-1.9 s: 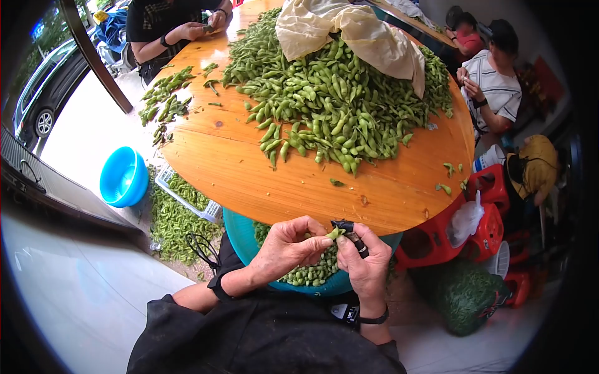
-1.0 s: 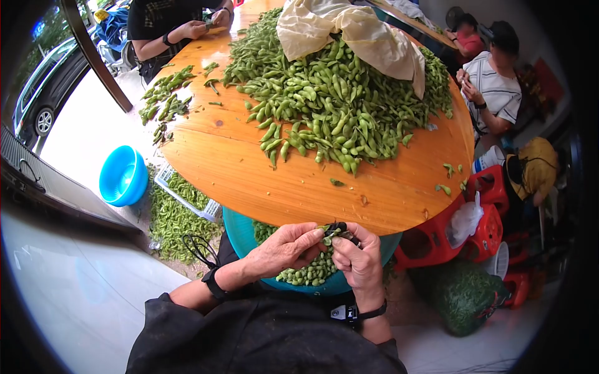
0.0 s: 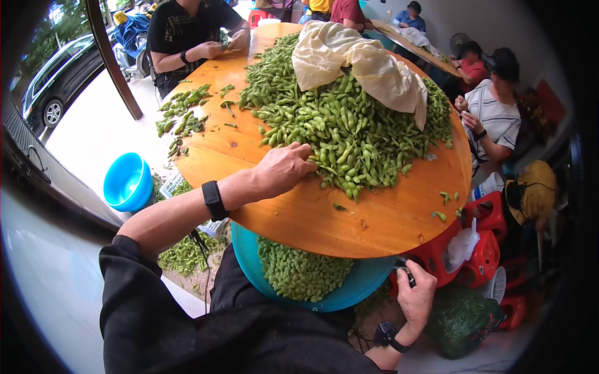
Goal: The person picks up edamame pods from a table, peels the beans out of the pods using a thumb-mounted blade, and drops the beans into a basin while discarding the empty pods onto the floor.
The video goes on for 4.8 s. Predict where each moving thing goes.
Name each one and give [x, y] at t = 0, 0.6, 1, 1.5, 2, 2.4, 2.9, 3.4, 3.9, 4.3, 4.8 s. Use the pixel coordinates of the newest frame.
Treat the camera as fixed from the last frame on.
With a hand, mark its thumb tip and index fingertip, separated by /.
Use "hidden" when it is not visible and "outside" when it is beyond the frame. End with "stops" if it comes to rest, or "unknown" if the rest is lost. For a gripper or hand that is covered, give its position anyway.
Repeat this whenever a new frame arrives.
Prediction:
green edamame pod: hidden [320, 236] [325, 248] [331, 251] [327, 254] [330, 252] [331, 254] [331, 256] hidden hidden hidden
green edamame pod: [295, 173] [295, 173] [295, 173] [295, 173] [295, 173] [295, 173] [295, 173] [295, 173] [292, 175] [306, 205] [325, 247]
left hand: [301, 175]/[312, 169] [315, 243]/[314, 241] [319, 250]/[317, 250] [327, 252]/[323, 253] [331, 259]/[326, 258] [326, 250]/[332, 257] [325, 252]/[343, 249] [320, 256]/[337, 244] [292, 183]/[291, 177] [290, 170]/[286, 166] [318, 250]/[319, 251]
right hand: [401, 272]/[404, 263] [338, 254]/[334, 242] [331, 257]/[329, 249] [336, 259]/[336, 250] [336, 259]/[335, 252] [338, 261]/[340, 252] [340, 264]/[340, 257] [342, 265]/[344, 259] [422, 289]/[422, 279] [376, 267]/[376, 257] [332, 254]/[330, 245]

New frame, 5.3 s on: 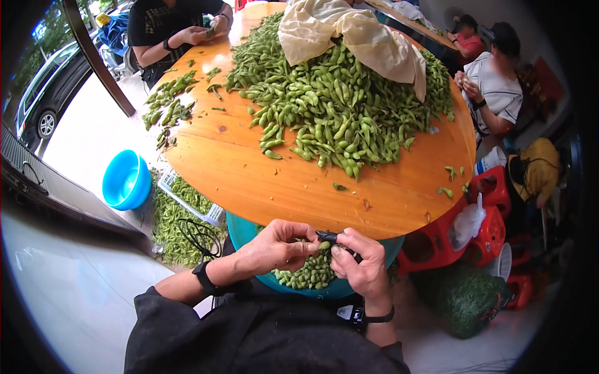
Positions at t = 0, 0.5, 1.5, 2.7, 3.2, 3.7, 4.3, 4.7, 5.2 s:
green edamame pod: [324, 246] [327, 252] [330, 257] [320, 251] [331, 257] [326, 263] [322, 247] [321, 247] [401, 285]
left hand: [315, 245]/[317, 252] [328, 253]/[323, 255] [320, 250]/[324, 251] [323, 253]/[324, 261] [322, 254]/[317, 272] [327, 271]/[319, 249] [319, 246]/[332, 236] [313, 248]/[331, 237] [322, 257]/[330, 248]
right hand: [333, 251]/[331, 245] [335, 253]/[334, 244] [330, 259]/[340, 242] [338, 261]/[341, 246] [336, 263]/[332, 252] [335, 266]/[334, 257] [332, 259]/[332, 247] [333, 257]/[333, 246] [424, 286]/[427, 273]

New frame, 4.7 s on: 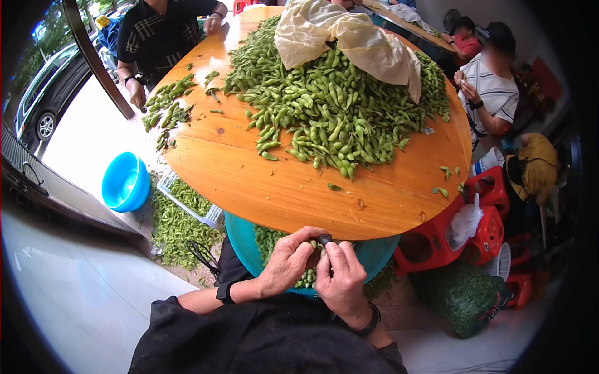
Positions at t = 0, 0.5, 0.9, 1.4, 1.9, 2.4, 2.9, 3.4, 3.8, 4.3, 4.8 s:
green edamame pod: [315, 245] [396, 284] hidden hidden hidden hidden hidden hidden hidden hidden hidden
green edamame pod: hidden hidden hidden [356, 218] [336, 229] [338, 234] [331, 239] [330, 236] [330, 238] hidden hidden
green edamame pod: hidden hidden hidden hidden [339, 171] [339, 171] [339, 171] [339, 171] [339, 171] [343, 172] [336, 187]
left hand: [309, 247]/[326, 236] [316, 254]/[324, 245] [344, 176]/[350, 172] [350, 217]/[346, 213] [329, 231]/[321, 232] [328, 233]/[322, 237] [332, 246]/[318, 244] [324, 234]/[331, 239] [317, 245]/[333, 237] [329, 173]/[337, 170] [346, 170]/[346, 165]
right hand: [327, 255]/[327, 245] [420, 284]/[422, 271] [408, 263]/[409, 253] [367, 232]/[363, 219] [342, 234]/[334, 225] [344, 241]/[337, 228] [338, 245]/[337, 238] [338, 246]/[340, 235] [344, 242]/[345, 232] [424, 273]/[426, 261] [381, 238]/[380, 228]

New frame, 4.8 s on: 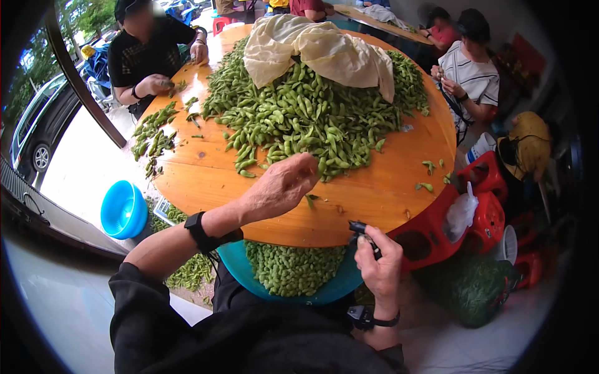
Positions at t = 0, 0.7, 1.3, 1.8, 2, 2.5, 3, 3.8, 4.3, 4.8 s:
green edamame pod: [308, 196] [297, 219] [304, 237] [307, 233] [301, 229] [309, 244] [312, 259] [301, 254] [295, 252] [290, 255]
left hand: [315, 179]/[315, 174] [285, 229]/[282, 226] [291, 237]/[292, 238] [306, 244]/[308, 233] [298, 233]/[302, 227] [308, 253]/[302, 249] [299, 268]/[301, 259] [301, 254]/[296, 256] [296, 256]/[309, 255] [293, 254]/[306, 250]
right hand: [360, 241]/[358, 231] [304, 230]/[293, 217] [313, 243]/[304, 236] [323, 245]/[320, 233] [344, 238]/[343, 223] [327, 250]/[318, 241] [327, 262]/[321, 245] [310, 263]/[313, 253] [307, 261]/[306, 250] [306, 260]/[305, 250]

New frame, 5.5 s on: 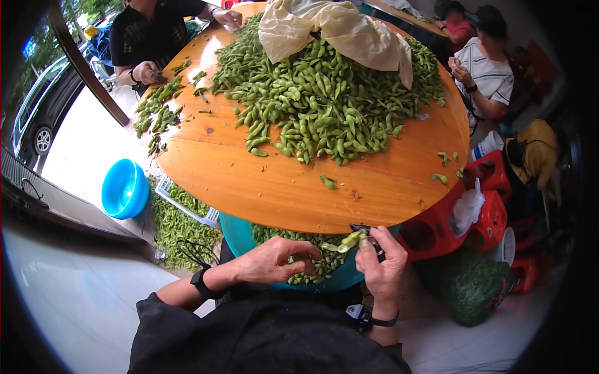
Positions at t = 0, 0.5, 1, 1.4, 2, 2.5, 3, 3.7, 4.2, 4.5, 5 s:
short green edamame pod: [329, 183] [331, 180] [326, 225] [317, 239] [310, 254] hidden hidden hidden hidden hidden hidden
left hand: [306, 264]/[319, 259] [322, 189]/[329, 182] [323, 232]/[319, 227] [316, 245]/[310, 246] [306, 257]/[299, 259] [297, 261]/[294, 257] [322, 212]/[326, 167] [277, 159]/[288, 155] [242, 256]/[249, 249] [263, 242]/[267, 237] [253, 144]/[253, 133]
right hand: [361, 243]/[362, 237] [432, 261]/[438, 248] [337, 235]/[335, 224] [327, 246]/[323, 236] [316, 256]/[311, 248] [332, 263]/[335, 251] [385, 201]/[385, 193] [299, 186]/[294, 179] [467, 209]/[474, 203] [387, 208]/[384, 195] [443, 192]/[437, 189]

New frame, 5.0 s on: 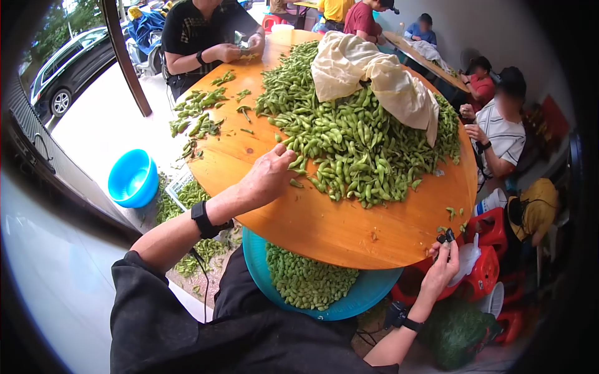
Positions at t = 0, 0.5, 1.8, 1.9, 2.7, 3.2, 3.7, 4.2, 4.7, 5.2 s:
green edamame pod: hidden hidden [334, 268] [336, 264] [339, 264] [431, 291] hidden hidden hidden hidden
green edamame pod: [296, 183] [296, 183] [296, 183] [296, 183] [296, 183] [325, 202] [344, 232] [344, 255] [344, 268] [339, 281]
left hand: [293, 174]/[295, 164] [308, 187]/[304, 179] [337, 272]/[341, 262] [339, 269]/[340, 261] [333, 269]/[350, 257] [319, 221]/[332, 214] [340, 236]/[341, 232] [339, 261]/[336, 250] [346, 276]/[348, 258] [341, 276]/[340, 276]
right hand: [447, 242]/[442, 239] [372, 245]/[371, 235] [340, 273]/[339, 265] [338, 277]/[339, 267] [345, 273]/[348, 264] [432, 291]/[440, 282] [363, 262]/[361, 249] [349, 263]/[342, 249] [350, 274]/[349, 265] [341, 289]/[339, 282]

